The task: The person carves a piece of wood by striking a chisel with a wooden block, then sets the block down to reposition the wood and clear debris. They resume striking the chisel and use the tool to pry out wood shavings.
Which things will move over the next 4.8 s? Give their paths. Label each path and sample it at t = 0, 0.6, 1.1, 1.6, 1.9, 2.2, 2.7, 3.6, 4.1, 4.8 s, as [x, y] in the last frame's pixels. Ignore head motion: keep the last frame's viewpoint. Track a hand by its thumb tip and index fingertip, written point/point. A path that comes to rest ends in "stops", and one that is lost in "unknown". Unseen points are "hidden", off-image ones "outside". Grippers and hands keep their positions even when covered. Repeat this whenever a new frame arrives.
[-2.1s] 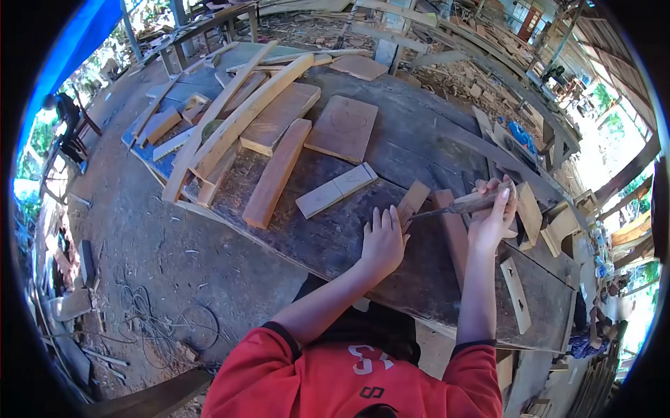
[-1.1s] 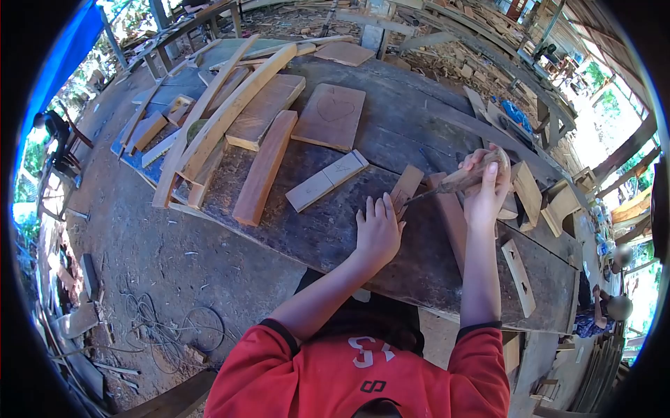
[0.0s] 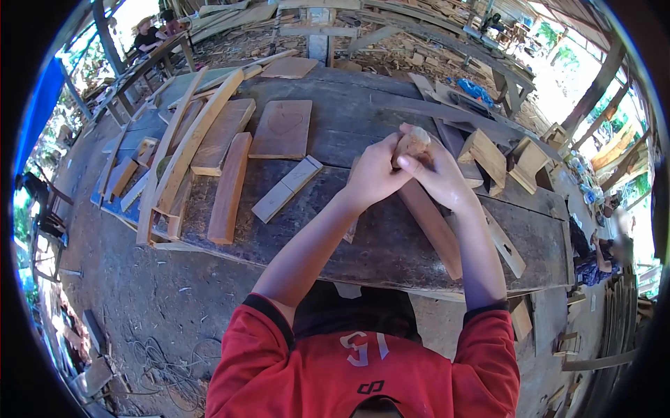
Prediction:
wooden-handled chisel: [406, 153] [390, 152] [395, 150] [408, 156] [416, 165] [400, 151] [392, 150] [392, 150] [394, 154] [362, 133]
long reddish wooden block: [429, 222] [419, 203] [488, 144] [462, 167] [513, 179] [528, 178] [449, 182] [511, 171] [458, 171] [461, 191]
left hand: [418, 167]/[406, 150] [410, 157]/[396, 145] [412, 155]/[401, 142] [423, 168]/[411, 157] [427, 175]/[418, 163] [415, 160]/[401, 152] [409, 159]/[402, 149] [405, 161]/[395, 152] [410, 166]/[399, 157] [384, 143]/[375, 141]
right hand: [401, 162]/[405, 133] [426, 236]/[447, 219] [475, 188]/[487, 160] [460, 219]/[473, 190] [487, 214]/[492, 191] [505, 213]/[500, 193] [455, 234]/[469, 202] [492, 211]/[493, 188] [454, 216]/[467, 184] [462, 194]/[458, 194]

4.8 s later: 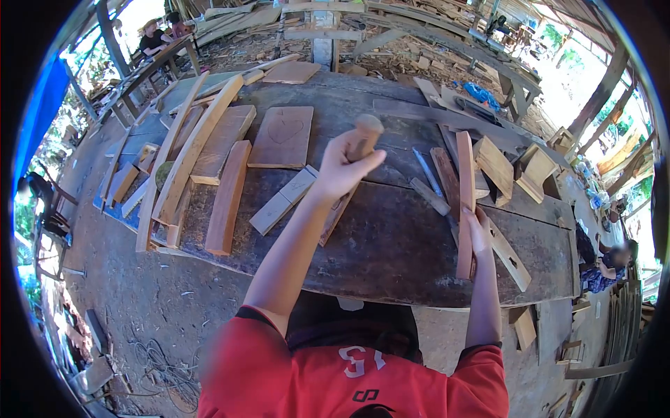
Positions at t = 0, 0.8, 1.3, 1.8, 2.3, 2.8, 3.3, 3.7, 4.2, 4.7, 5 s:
wooden-handled chisel: [360, 145] [330, 145] [351, 137] [394, 154] [393, 157] [390, 157] [391, 161] [389, 162] [384, 157] [341, 135] [340, 136]
long reddish wooden block: [466, 204] [451, 203] [451, 203] [479, 196] [464, 196] [520, 206] [517, 213] [489, 215] [472, 224] [467, 229] [463, 230]
left hand: [383, 156]/[374, 154] [346, 131]/[344, 141] [371, 130]/[364, 142] [410, 161]/[398, 151] [403, 165]/[395, 156] [402, 166]/[395, 156] [404, 168]/[391, 163] [402, 169]/[392, 161] [398, 166]/[390, 158] [365, 138]/[355, 142] [362, 135]/[351, 139]
right hand: [467, 207]/[463, 206] [449, 214]/[460, 207] [449, 214]/[459, 207] [469, 246]/[482, 209] [468, 249]/[478, 215] [497, 238]/[500, 216] [479, 253]/[483, 221] [464, 259]/[473, 227] [473, 236]/[460, 233] [470, 237]/[458, 235] [469, 237]/[454, 236]

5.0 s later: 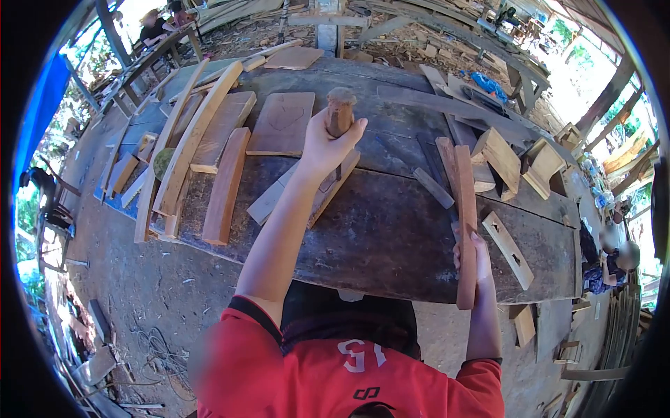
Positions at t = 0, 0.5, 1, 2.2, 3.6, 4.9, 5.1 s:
wooden-handled chisel: [338, 123] [337, 123] [343, 123] [376, 138] [370, 138] [361, 131] [359, 129]
long reddish wooden block: [467, 225] [467, 224] [466, 224] [447, 190] [434, 181] [503, 180] [470, 185]
left hand: [362, 123]/[351, 126] [360, 119]/[350, 123] [366, 122]/[356, 126] [390, 147]/[385, 133] [382, 147]/[380, 131] [374, 141]/[366, 135] [375, 136]/[369, 129]

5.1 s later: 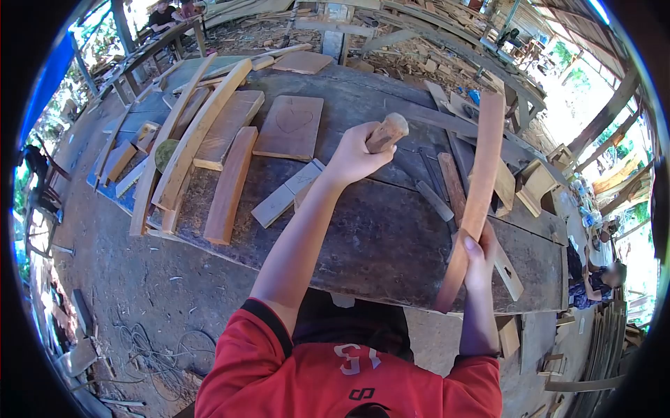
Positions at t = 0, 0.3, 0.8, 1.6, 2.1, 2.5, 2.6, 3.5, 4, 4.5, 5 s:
wooden-handled chisel: [378, 140] [373, 128] [371, 130] [355, 126] [353, 125] [335, 127] [330, 127] [375, 127] [319, 123] [351, 120] [359, 122]
long reddish wooden block: [477, 201] [465, 211] [455, 215] [451, 221] [447, 222] [446, 222] [445, 222] [447, 225] [442, 226] stops
left hand: [393, 149]/[387, 141] [393, 137]/[383, 132] [397, 132]/[380, 137] [376, 118]/[356, 120] [370, 119]/[355, 117] [348, 115]/[338, 117] [342, 116]/[331, 117] [391, 129]/[374, 120] [331, 109]/[321, 109] [366, 113]/[352, 111] [377, 119]/[359, 109]
right hand: [465, 237]/[466, 213] [458, 241]/[454, 229] [448, 246]/[444, 231] [444, 250]/[443, 234] [443, 255]/[441, 236] [441, 256]/[440, 236] [440, 255]/[440, 235] [444, 260]/[443, 238] stops

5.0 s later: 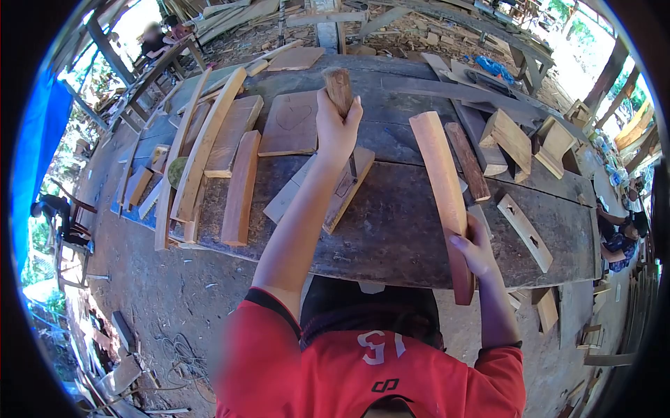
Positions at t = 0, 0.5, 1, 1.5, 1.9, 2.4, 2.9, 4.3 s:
wooden-handled chisel: [342, 107] [344, 107] [354, 106] [352, 99] [364, 100] [367, 103] [365, 103] [360, 106]
long reddish wooden block: [449, 202] [448, 203] [448, 178] [442, 102] [440, 100] [478, 88] [479, 84] [460, 158]
left hand: [359, 100]/[340, 94] [361, 100]/[343, 98] [369, 107]/[349, 96] [369, 103]/[349, 92] [378, 105]/[359, 93] [383, 106]/[364, 94] [380, 107]/[362, 96] [373, 111]/[351, 98]
right hand: [449, 239]/[449, 215] [448, 240]/[448, 218] [451, 215]/[454, 193] [446, 118]/[450, 93] [439, 114]/[449, 91] [462, 54]/[454, 62] [469, 62]/[459, 65] [462, 182]/[480, 169]

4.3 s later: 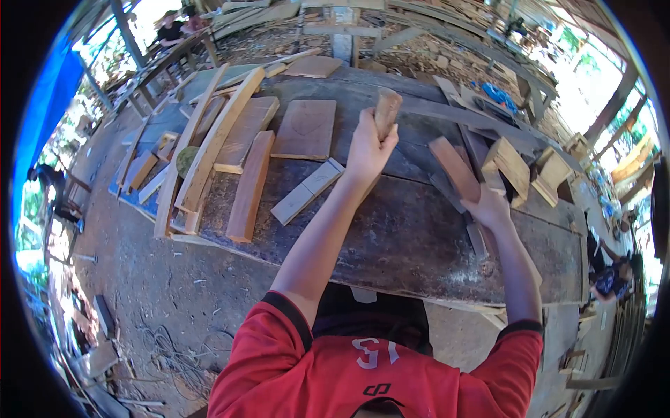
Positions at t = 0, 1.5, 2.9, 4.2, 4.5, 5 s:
wooden-handled chisel: [383, 121] [432, 172] [429, 173] [419, 158] [422, 156] [428, 155]
long reddish wooden block: [464, 180] [473, 209] [473, 209] [468, 191] [467, 192] [501, 166]
small mortised wood workpiece: [366, 192] [373, 205] [377, 209] [368, 211] stops
left hand: [395, 127]/[376, 112] [363, 220]/[362, 193] [376, 218]/[368, 197] [436, 164]/[430, 146] [436, 166]/[432, 149] [444, 164]/[438, 152]
right hand: [465, 202]/[482, 191] [441, 156]/[443, 147] [486, 162]/[441, 150] [476, 204]/[492, 193] [472, 214]/[491, 201] [505, 213]/[524, 191]

